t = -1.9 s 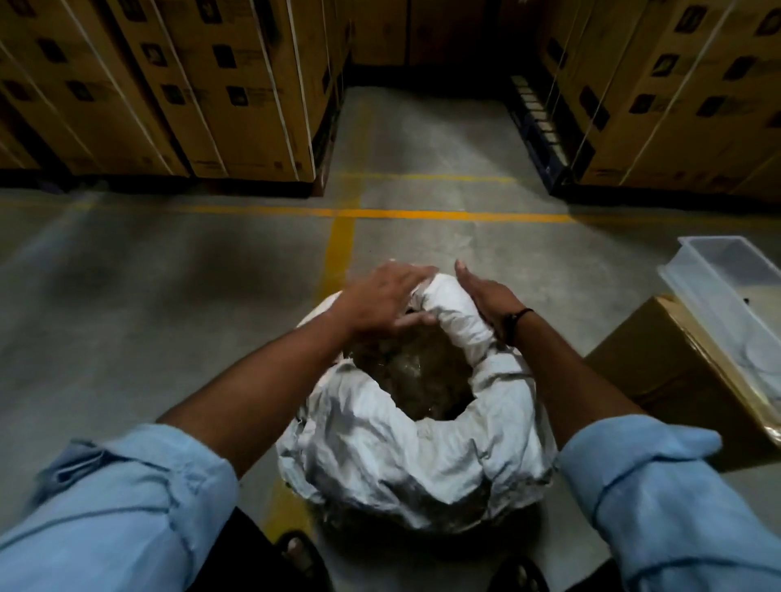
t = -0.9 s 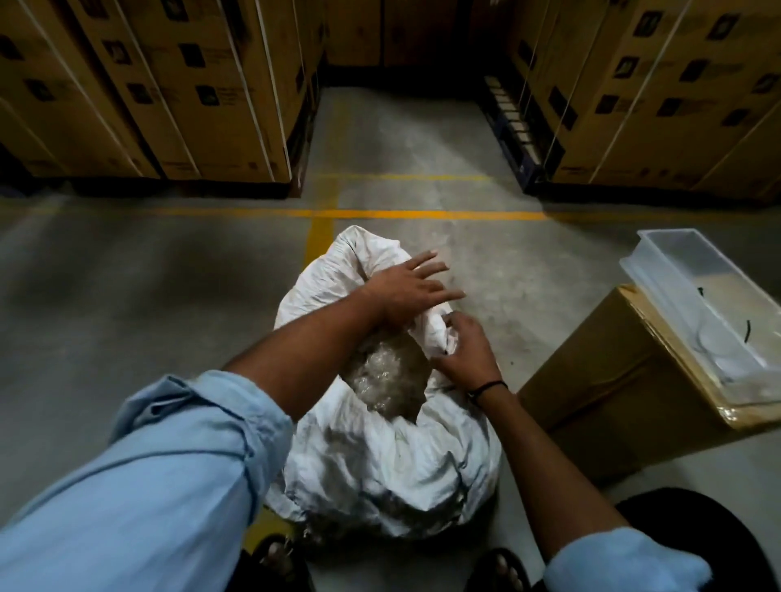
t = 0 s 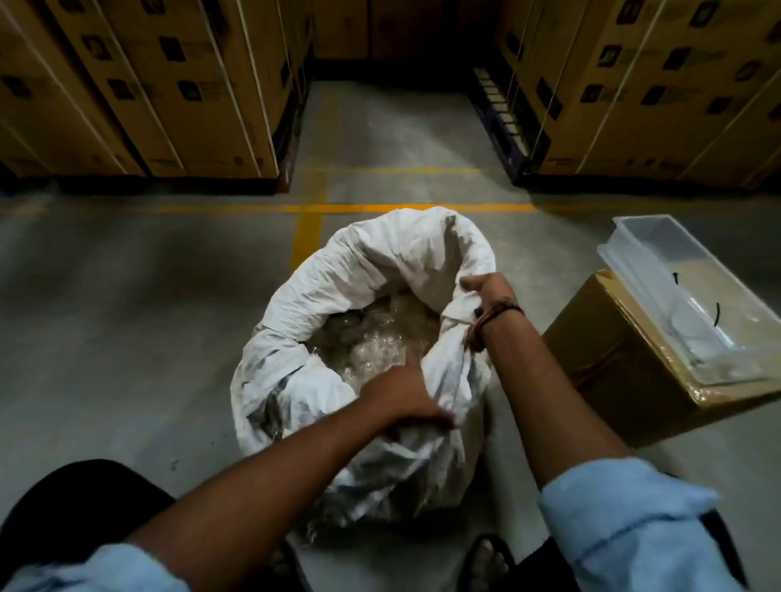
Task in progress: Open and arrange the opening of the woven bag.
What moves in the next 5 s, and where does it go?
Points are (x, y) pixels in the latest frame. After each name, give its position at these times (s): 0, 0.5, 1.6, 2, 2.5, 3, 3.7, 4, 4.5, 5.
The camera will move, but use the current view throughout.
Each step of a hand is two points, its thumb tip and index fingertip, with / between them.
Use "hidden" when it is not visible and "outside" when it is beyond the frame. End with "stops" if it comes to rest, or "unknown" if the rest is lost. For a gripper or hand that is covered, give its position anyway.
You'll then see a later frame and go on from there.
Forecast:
white woven sack: (366, 364) (372, 383) (372, 391) (380, 395) (379, 400) (382, 409) (381, 405) (372, 401) (368, 400) (365, 399)
left hand: (461, 425)/(413, 337) (368, 347)/(383, 324) (399, 367)/(396, 333) (375, 374)/(391, 345) (362, 401)/(392, 347) (384, 428)/(398, 335) (342, 427)/(367, 329) (294, 315)/(320, 279) (296, 340)/(317, 304) (283, 328)/(305, 317)
right hand: (461, 283)/(460, 292) (437, 392)/(418, 312) (434, 353)/(424, 331) (438, 402)/(427, 324) (437, 388)/(431, 331) (429, 366)/(422, 322) (425, 373)/(424, 335) (415, 400)/(397, 337) (371, 342)/(362, 303) (317, 423)/(331, 359)

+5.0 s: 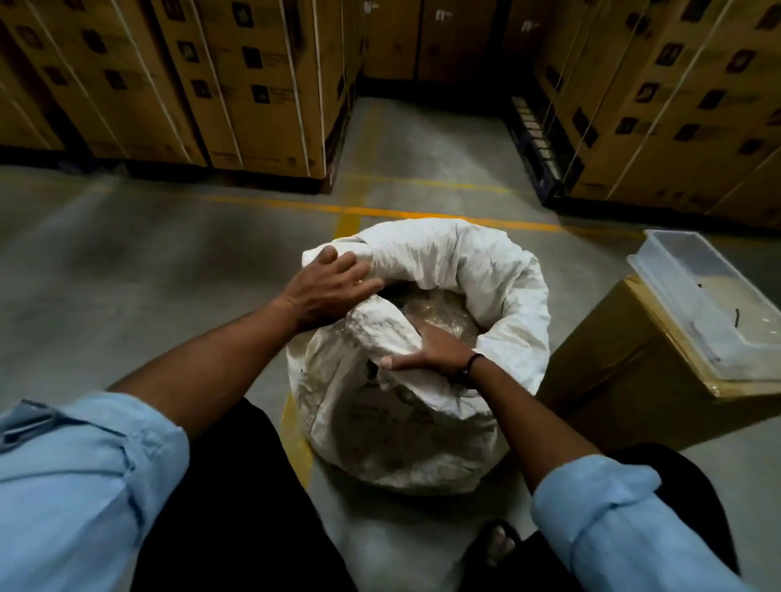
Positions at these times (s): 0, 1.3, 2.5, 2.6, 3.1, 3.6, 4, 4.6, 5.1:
left hand: (356, 286)/(373, 281) (347, 389)/(378, 360) (434, 413)/(417, 364) (439, 410)/(428, 362) (436, 423)/(446, 385) (449, 438)/(444, 399) (435, 439)/(433, 438) (406, 318)/(385, 270) (384, 277)/(380, 264)
right hand: (381, 364)/(390, 320) (388, 424)/(392, 351) (453, 395)/(453, 378) (442, 393)/(446, 371) (481, 355)/(513, 366) (499, 326)/(572, 316) (485, 350)/(520, 328) (481, 304)/(515, 259) (460, 258)/(463, 250)

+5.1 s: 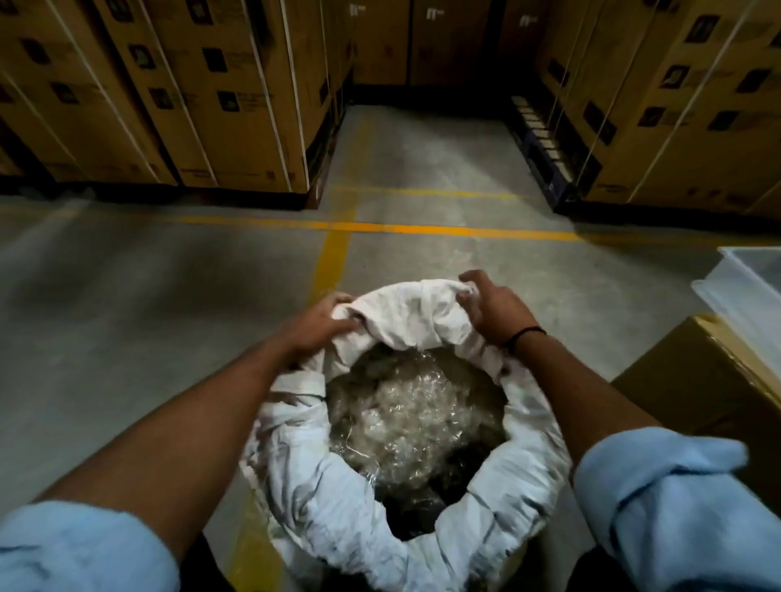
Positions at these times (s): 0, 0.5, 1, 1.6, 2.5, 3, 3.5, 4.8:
white woven sack: (406, 439) (415, 457) (411, 458) (398, 456) (400, 466) (399, 480) (396, 459) (396, 475)
left hand: (361, 324)/(357, 305) (341, 323)/(322, 310) (391, 354)/(372, 345) (358, 319)/(350, 305) (536, 565)/(505, 511) (332, 397)/(291, 363) (270, 336)/(298, 344) (273, 367)/(293, 376)
right hand: (463, 293)/(466, 281) (461, 309)/(472, 284) (475, 327)/(483, 307) (492, 316)/(507, 291) (531, 384)/(558, 380) (317, 458)/(333, 413) (314, 472)/(310, 398) (322, 533)/(294, 459)

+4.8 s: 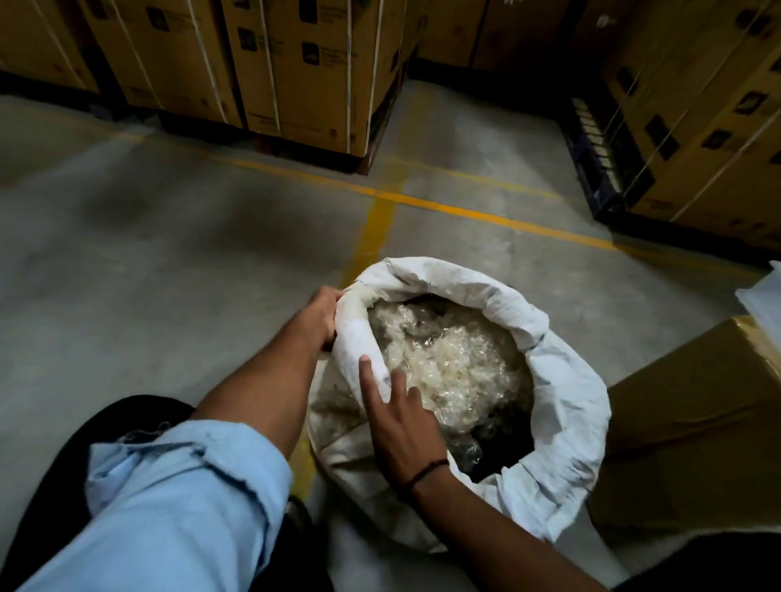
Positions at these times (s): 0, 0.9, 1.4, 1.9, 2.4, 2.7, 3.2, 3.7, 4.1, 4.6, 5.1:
left hand: (353, 297)/(367, 308) (444, 411)/(451, 406) (405, 441)/(390, 423) (402, 407)/(416, 380) (437, 479)/(438, 419) (414, 428)/(421, 413) (536, 506)/(484, 412) (511, 478)/(495, 420) (509, 428)/(457, 380) (366, 359)/(328, 351) (340, 306)/(356, 327)
right hand: (392, 430)/(374, 369) (436, 477)/(422, 425) (458, 514)/(451, 420) (471, 476)/(468, 391) (476, 444)/(464, 417) (490, 463)/(489, 414) (537, 387)/(621, 378) (572, 357)/(571, 361) (554, 367)/(591, 357) (426, 407)/(437, 362) (422, 472)/(408, 408)

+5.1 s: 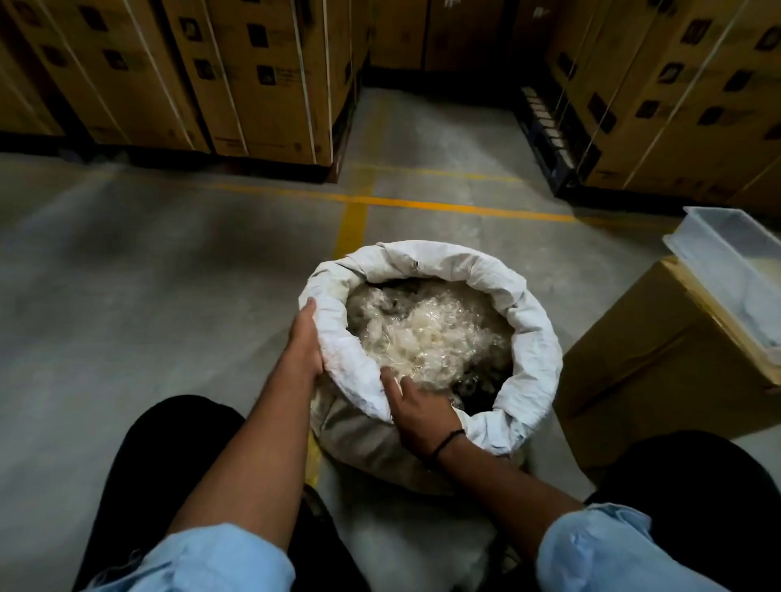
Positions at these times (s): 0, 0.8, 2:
left hand: (318, 295)/(336, 313) (457, 411)/(437, 390) (428, 365)/(405, 325)
right hand: (410, 429)/(390, 375) (472, 396)/(468, 382) (445, 344)/(462, 325)

